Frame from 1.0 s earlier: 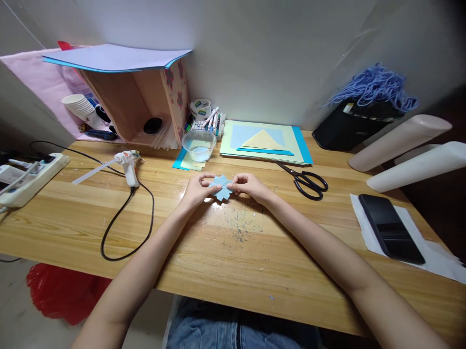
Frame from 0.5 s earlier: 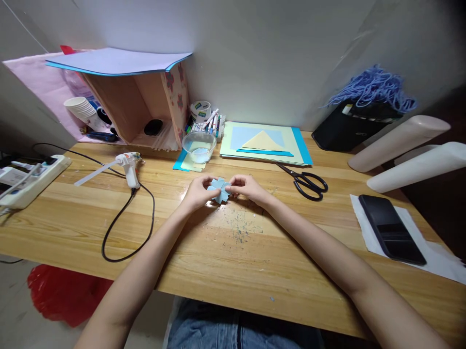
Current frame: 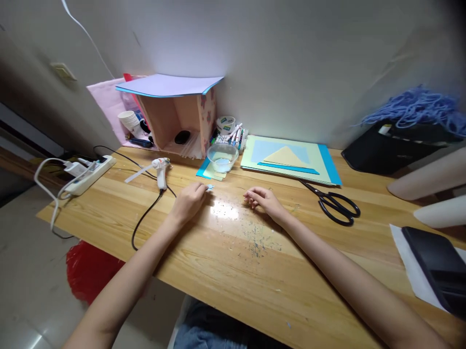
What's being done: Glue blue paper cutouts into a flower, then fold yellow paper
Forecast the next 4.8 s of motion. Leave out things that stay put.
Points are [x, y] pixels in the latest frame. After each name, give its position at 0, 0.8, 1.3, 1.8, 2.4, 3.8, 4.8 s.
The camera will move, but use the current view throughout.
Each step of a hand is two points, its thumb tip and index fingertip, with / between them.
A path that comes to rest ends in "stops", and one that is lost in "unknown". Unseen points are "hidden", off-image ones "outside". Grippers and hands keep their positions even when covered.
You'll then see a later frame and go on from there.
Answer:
light blue paper flower: [210, 188] [199, 198] [198, 199] [188, 196] [188, 196] [203, 198] [203, 198]
white hot glue gun: [161, 170] [161, 170] [161, 170] [161, 170] [175, 177] [230, 195] [225, 193]
left hand: [204, 193]/[207, 194] [208, 212]/[208, 203] [207, 212]/[208, 203] [183, 203]/[186, 197] [179, 198]/[174, 200] [200, 194]/[201, 197] [199, 193]/[200, 197]

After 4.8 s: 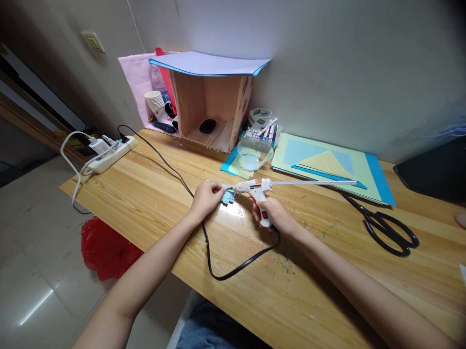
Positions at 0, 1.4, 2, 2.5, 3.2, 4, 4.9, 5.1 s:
white hot glue gun: [257, 193] [257, 190] [260, 190] [263, 191] [264, 190] [269, 189] [272, 185] [271, 184]
right hand: [256, 203]/[256, 213] [257, 197]/[256, 210] [261, 197]/[254, 205] [262, 198]/[254, 204] [266, 196]/[254, 199] [264, 205]/[256, 207] [267, 200]/[257, 202] [267, 199]/[258, 203]

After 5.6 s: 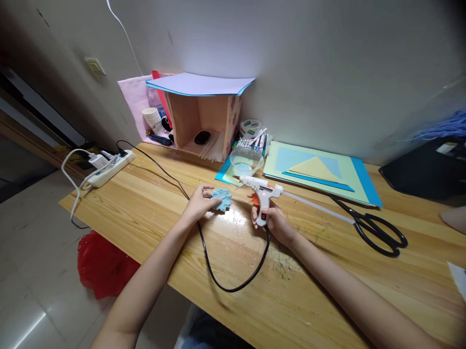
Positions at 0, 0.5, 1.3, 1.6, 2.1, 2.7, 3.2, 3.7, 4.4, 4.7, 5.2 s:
left hand: [223, 200]/[213, 190] [222, 192]/[216, 185] [224, 196]/[223, 193] [225, 198]/[224, 194] [220, 193]/[220, 192] [220, 192]/[220, 192] [222, 195]/[220, 196] [219, 192]/[219, 191] stops
right hand: [261, 209]/[250, 197] [261, 206]/[248, 208] [263, 204]/[250, 207] [265, 203]/[252, 206] [265, 202]/[254, 206] stops

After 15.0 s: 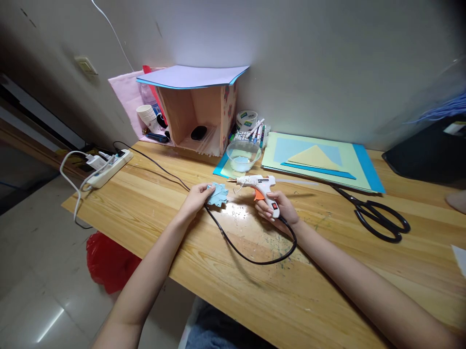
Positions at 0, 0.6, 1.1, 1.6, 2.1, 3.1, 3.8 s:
light blue paper flower: [217, 195] [221, 197] [220, 196] [221, 197] [220, 198] [217, 194] [213, 185]
right hand: [266, 193]/[258, 197] [260, 196]/[249, 201] [263, 195]/[252, 199] [259, 197]/[247, 202] [260, 197]/[249, 202] [266, 192]/[255, 196] [265, 192]/[256, 197]

